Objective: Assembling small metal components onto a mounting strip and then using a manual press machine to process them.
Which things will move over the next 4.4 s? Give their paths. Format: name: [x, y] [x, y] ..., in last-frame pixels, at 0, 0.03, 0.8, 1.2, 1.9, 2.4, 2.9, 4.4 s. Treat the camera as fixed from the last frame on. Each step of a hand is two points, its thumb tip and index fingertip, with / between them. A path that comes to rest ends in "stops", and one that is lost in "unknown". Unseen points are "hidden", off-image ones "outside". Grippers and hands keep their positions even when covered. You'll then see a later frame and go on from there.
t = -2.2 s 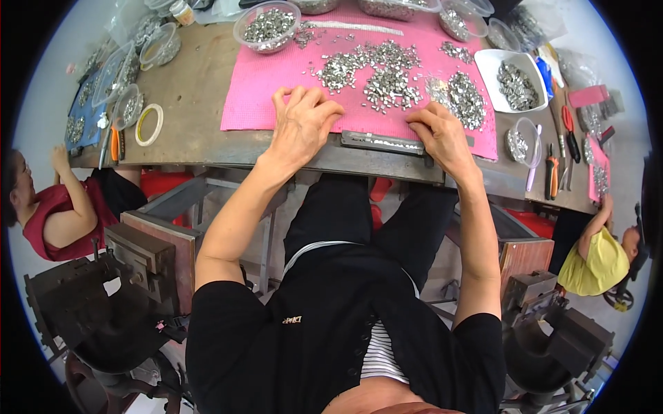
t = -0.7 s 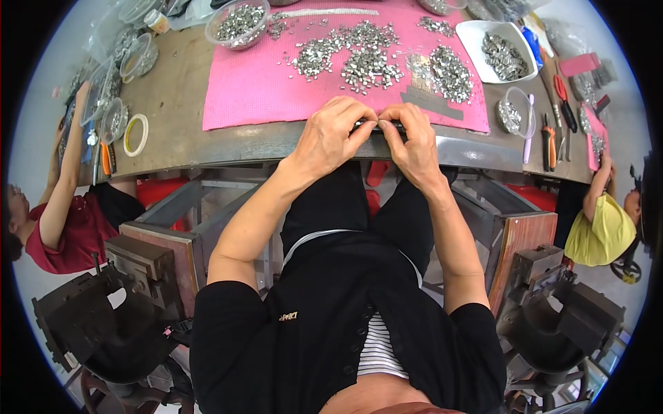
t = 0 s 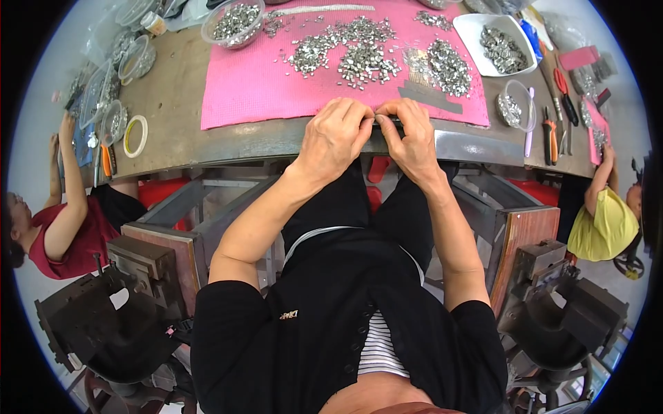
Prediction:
left hand: [365, 121]/[365, 113] [364, 121]/[364, 113] [295, 64]/[292, 52] [293, 61]/[289, 60] [288, 60]/[282, 59] [289, 58]/[285, 56] [288, 56]/[285, 53] [376, 119]/[373, 115]
right hand: [380, 118]/[383, 113] [379, 118]/[382, 112] [331, 54]/[330, 49] [318, 43]/[322, 42] [331, 39]/[324, 47] [337, 37]/[337, 32] [319, 41]/[322, 38] [391, 93]/[394, 87]

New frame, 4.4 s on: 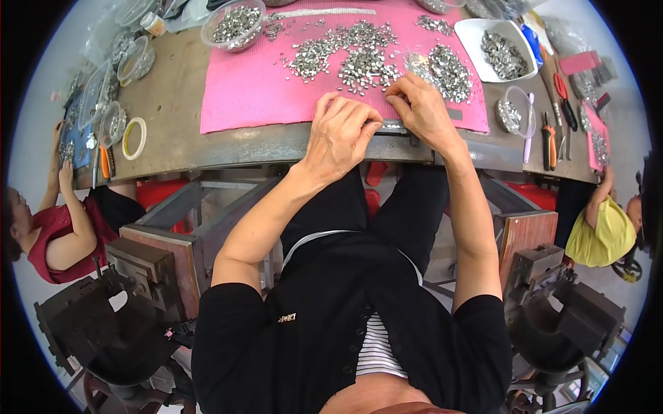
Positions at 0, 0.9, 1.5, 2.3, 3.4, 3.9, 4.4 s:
long dark metal jig bar: [387, 128] [371, 126] [371, 126] [426, 143] [532, 265] [532, 271] [533, 271]
left hand: [375, 124]/[372, 120] [365, 134]/[367, 105] unknown
right hand: [390, 98]/[393, 91] [388, 124]/[393, 119] [387, 126]/[389, 121] [458, 191]/[478, 167] [516, 359]/[522, 369] outside outside

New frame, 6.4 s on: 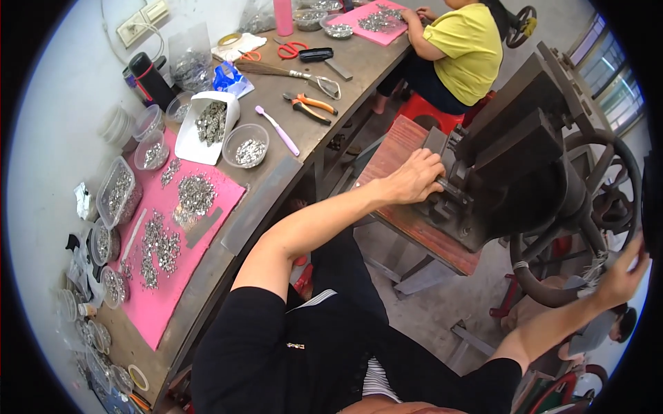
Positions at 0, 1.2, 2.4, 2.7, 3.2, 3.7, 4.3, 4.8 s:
long dark metal jig bar: [445, 184] [186, 268] [182, 281] [178, 284] [178, 278] stops
dark iron press handwheel: [576, 217] [558, 264] stops
left hand: [439, 192]/[440, 178] [200, 276]/[195, 265] [193, 312]/[199, 306] [204, 285]/[181, 277] [203, 283]/[178, 273] [219, 228]/[214, 206] [213, 217]/[211, 213] [215, 215]/[211, 215]

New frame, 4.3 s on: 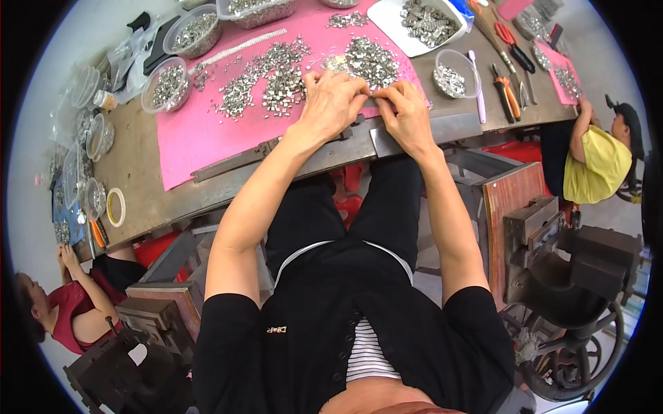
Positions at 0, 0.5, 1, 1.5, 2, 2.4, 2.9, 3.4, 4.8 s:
left hand: [361, 97]/[362, 92] [364, 96]/[359, 93] [357, 96]/[351, 92] [336, 92]/[333, 89] [328, 100]/[324, 97] [335, 104]/[332, 102] [325, 104]/[324, 100] [315, 105]/[314, 102] [254, 121]/[239, 101]
right hand: [380, 99]/[379, 94] [388, 98]/[385, 93] [380, 95]/[380, 91] [358, 113]/[358, 108] [339, 133]/[334, 125] [374, 95]/[378, 93] [383, 97]/[382, 92] [350, 116]/[351, 110] [456, 66]/[458, 65]

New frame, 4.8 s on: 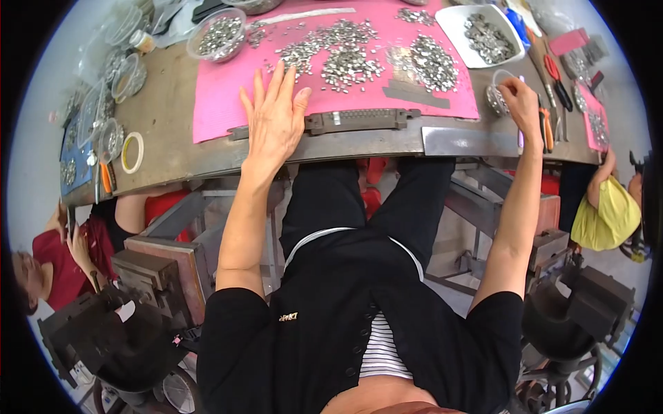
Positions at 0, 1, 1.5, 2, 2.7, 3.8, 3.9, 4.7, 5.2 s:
left hand: [304, 91]/[291, 68] [281, 94]/[278, 89] [323, 113]/[322, 109] [335, 120]/[334, 116] [309, 112]/[293, 85] [298, 91]/[295, 86] [297, 91]/[296, 87] [345, 119]/[344, 112] [306, 103]/[303, 98]
right hand: [502, 85]/[503, 84] [436, 103]/[434, 96] [430, 99]/[432, 95] [430, 100]/[431, 96] [400, 125]/[392, 113] [306, 82]/[307, 77] [311, 81]/[313, 76] [360, 122]/[360, 115] [317, 77]/[314, 71]

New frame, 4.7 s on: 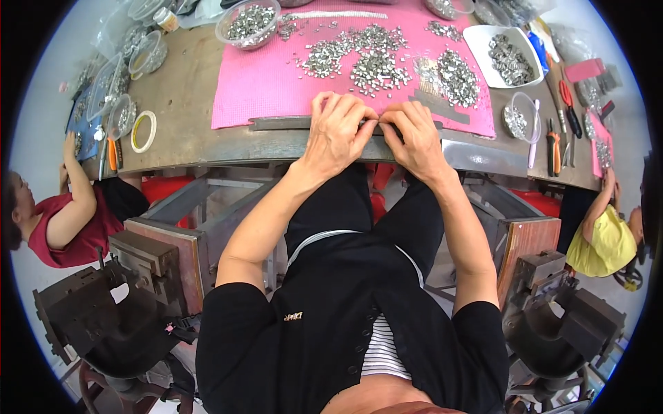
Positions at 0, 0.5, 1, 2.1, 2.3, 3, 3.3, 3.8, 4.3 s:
left hand: [370, 122]/[371, 115] [335, 101]/[333, 96] [329, 94]/[328, 87] [376, 122]/[376, 115] [374, 123]/[375, 114] [327, 98]/[320, 72] [314, 110]/[314, 98] [317, 87]/[315, 81] [311, 84]/[308, 80]
right hand: [384, 127]/[386, 120] [348, 77]/[345, 71] [338, 76]/[338, 72] [394, 123]/[395, 117] [395, 122]/[396, 115] [350, 77]/[351, 72] [340, 71]/[347, 67] [389, 97]/[390, 96] [398, 125]/[399, 121]

